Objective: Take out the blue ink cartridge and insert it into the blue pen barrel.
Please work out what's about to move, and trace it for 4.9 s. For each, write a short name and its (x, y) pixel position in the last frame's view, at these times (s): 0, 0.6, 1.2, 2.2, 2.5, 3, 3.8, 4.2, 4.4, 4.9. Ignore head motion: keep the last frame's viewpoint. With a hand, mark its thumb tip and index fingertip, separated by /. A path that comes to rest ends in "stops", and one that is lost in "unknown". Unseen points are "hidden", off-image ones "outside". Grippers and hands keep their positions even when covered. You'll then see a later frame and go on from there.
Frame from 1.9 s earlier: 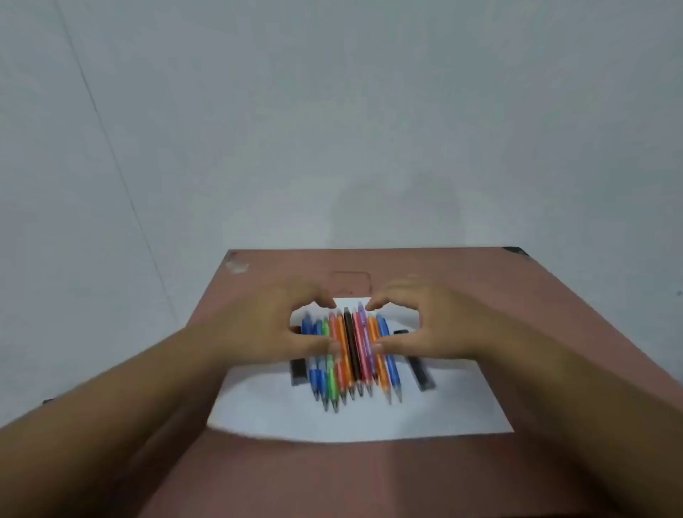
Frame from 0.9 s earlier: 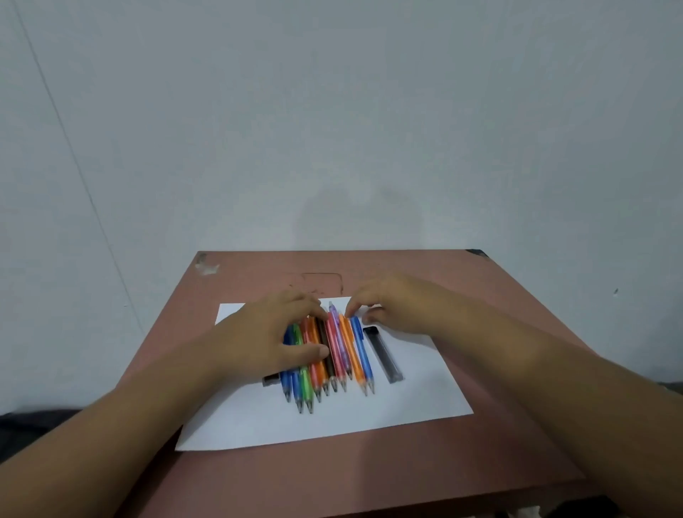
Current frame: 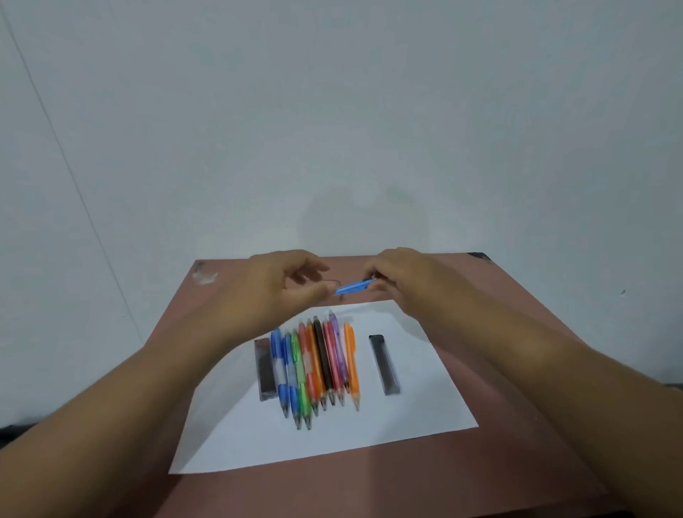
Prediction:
blue mechanical pencil: (350, 288) (312, 272) (303, 292) (310, 299) (311, 299) (307, 297) (311, 298) (326, 287) (345, 294) (345, 301)
small clear pencil cap: hidden (346, 255) (367, 305) hidden hidden (367, 309) stops
tiny white pencil eraser: hidden hidden (340, 286) (349, 292) (349, 292) (379, 303) (376, 313) stops
left hand: (335, 283)/(332, 274) (310, 280)/(312, 270) (302, 299)/(308, 289) (313, 307)/(315, 297) (315, 306)/(317, 298) (312, 304)/(314, 297) (319, 306)/(323, 292) (316, 300)/(316, 278) (312, 298)/(308, 286) (311, 302)/(308, 301)
right hand: (373, 277)/(364, 280) (349, 252)/(341, 240) (371, 301)/(355, 267) (353, 294)/(348, 292) (351, 293)/(351, 296) (385, 302)/(381, 306) (348, 290)/(344, 289) (367, 276)/(365, 281) (385, 282)/(384, 291) (382, 292)/(383, 297)

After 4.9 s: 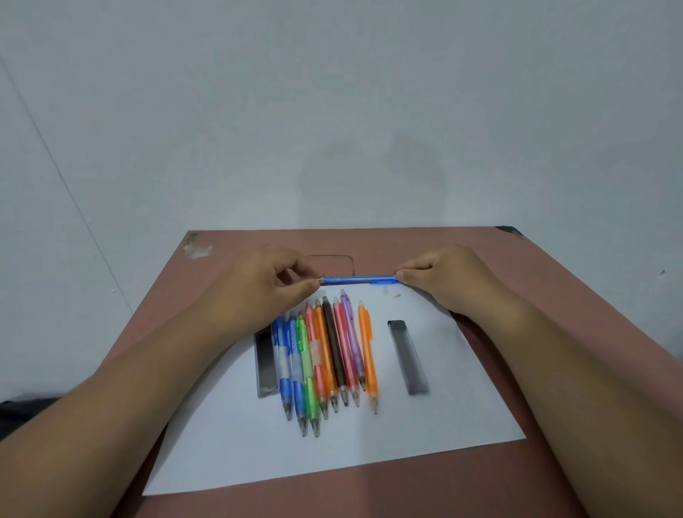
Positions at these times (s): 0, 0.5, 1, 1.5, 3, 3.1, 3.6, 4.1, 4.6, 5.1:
clear lead case with black cap: (408, 357) (408, 357) (408, 357) (373, 293) (365, 289) (362, 289) (379, 256) (376, 262) (378, 259) (382, 253)
left hand: (320, 281)/(316, 279) (320, 281)/(317, 281) (320, 283)/(317, 283) (331, 277)/(329, 276) (324, 253)/(343, 251) (321, 251)/(341, 250) (334, 257)/(345, 261) (333, 276)/(354, 276) (324, 267)/(347, 268) (340, 272)/(341, 275)
right hand: (401, 271)/(401, 276) (384, 292)/(375, 290) (410, 351)/(377, 325) (392, 301)/(388, 274) (353, 266)/(338, 263) (350, 271)/(336, 264) (380, 250)/(359, 246) (380, 255)/(357, 255) (380, 251)/(358, 251) (380, 246)/(361, 243)

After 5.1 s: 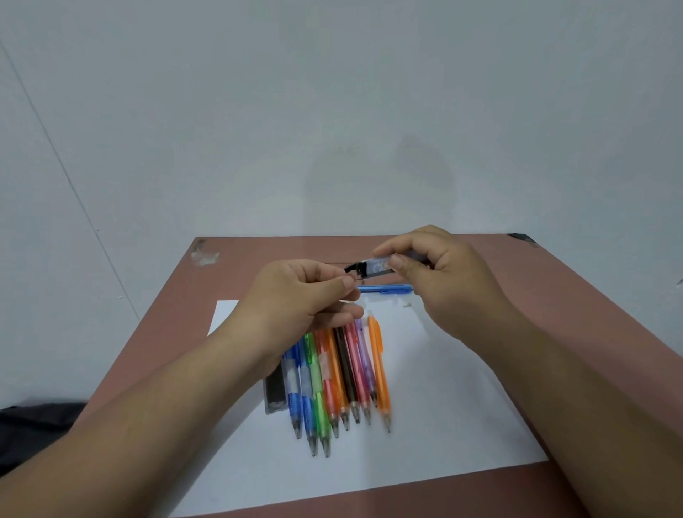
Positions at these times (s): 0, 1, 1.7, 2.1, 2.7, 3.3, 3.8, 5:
clear lead case with black cap: (395, 263) (393, 263) (413, 254) (405, 250) (403, 253) (398, 275) (425, 361) (425, 361)
left hand: (351, 281)/(352, 285) (345, 274)/(349, 285) (298, 256)/(308, 268) (288, 251)/(296, 268) (293, 257)/(299, 273) (298, 259)/(303, 274) (306, 258)/(305, 273) (366, 272)/(352, 279)
right hand: (392, 255)/(373, 252) (391, 254)/(373, 251) (410, 244)/(397, 242) (412, 245)/(405, 239) (405, 244)/(407, 201) (400, 265)/(383, 224) (417, 319)/(380, 297) (408, 251)/(405, 257)

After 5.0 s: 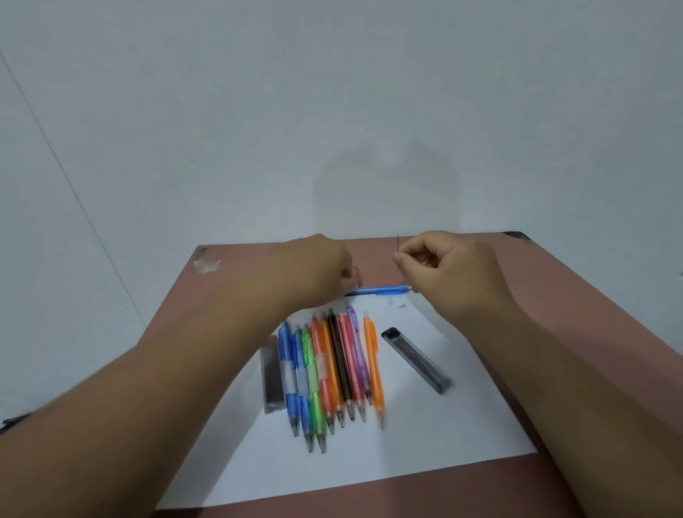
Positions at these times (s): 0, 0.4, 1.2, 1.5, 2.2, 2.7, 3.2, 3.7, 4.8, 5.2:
blue mechanical pencil: (365, 290) (349, 271) (338, 278) (337, 283) (339, 284) (339, 284) (336, 281) (327, 264) (337, 264) (340, 265)
tiny white pencil eraser: (403, 305) (403, 305) (403, 305) (403, 305) (403, 305) (403, 305) (403, 305) (403, 305) (377, 257) (376, 259)
thin pencil lead: (398, 246) (407, 237) (382, 245) (381, 247) (374, 253) (375, 253) hidden hidden hidden hidden
left hand: (362, 275)/(349, 282) (341, 275)/(334, 274) (339, 286)/(337, 283) (340, 291)/(338, 286) (341, 292)/(340, 289) (344, 291)/(345, 288) (343, 285)/(343, 281) (337, 273)/(343, 249) (321, 270)/(336, 248) (322, 273)/(339, 250)
right hand: (400, 254)/(398, 260) (408, 249)/(404, 252) (384, 253)/(375, 248) (378, 258)/(372, 253) (373, 265)/(368, 255) (373, 264)/(368, 255) (372, 266)/(368, 250) (401, 288)/(393, 292) (390, 256)/(381, 250) (392, 257)/(385, 256)

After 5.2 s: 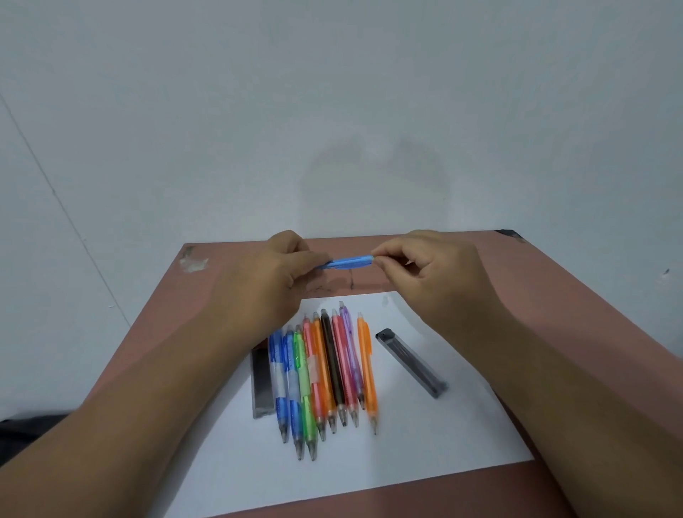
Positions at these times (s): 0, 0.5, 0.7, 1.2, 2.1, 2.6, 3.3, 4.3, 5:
blue mechanical pencil: (332, 264) (327, 264) (326, 264) (329, 261) (340, 259) (392, 261) (431, 260) stops
small clear pencil cap: (384, 301) (381, 300) (382, 299) (376, 257) hidden hidden hidden hidden hidden
left hand: (313, 271)/(330, 248) (303, 272)/(321, 248) (304, 271)/(321, 248) (305, 272)/(321, 247) (313, 270)/(328, 248) (340, 239)/(353, 259) (345, 277)/(363, 287) (365, 307)/(391, 286) (366, 310)/(391, 292)
right hand: (385, 256)/(378, 254) (379, 291)/(374, 289) (384, 297)/(377, 297) (379, 259)/(380, 248) (380, 254)/(381, 249) (433, 214)/(406, 230) (469, 216)/(452, 241) stops

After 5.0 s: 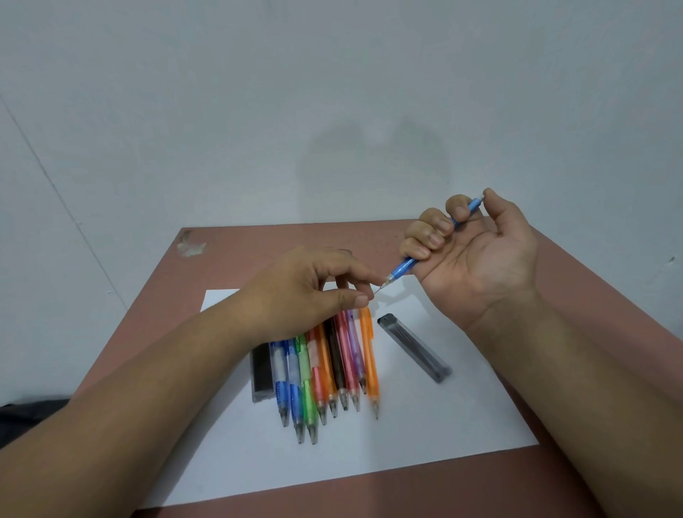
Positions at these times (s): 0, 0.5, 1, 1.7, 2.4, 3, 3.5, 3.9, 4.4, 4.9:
blue mechanical pencil: (432, 241) (433, 241) (436, 240) (438, 238) (437, 238) (438, 238) (438, 239) (434, 238) (419, 219) (475, 265)
small clear pencil cap: hidden hidden hidden hidden hidden hidden hidden hidden (453, 159) (448, 221)
left hand: (368, 294)/(394, 275) (366, 292)/(392, 268) (362, 293)/(390, 269) (366, 291)/(393, 265) (369, 289)/(394, 265) (366, 291)/(396, 263) (372, 288)/(395, 265) (375, 279)/(387, 260) (381, 275)/(388, 272) (474, 347)/(482, 260)
right hand: (473, 193)/(459, 221) (474, 195)/(462, 219) (478, 194)/(465, 218) (484, 189)/(467, 217) (483, 189)/(466, 218) (484, 187)/(466, 216) (480, 195)/(470, 220) (478, 196)/(467, 221) (432, 193)/(405, 188) (463, 244)/(463, 234)

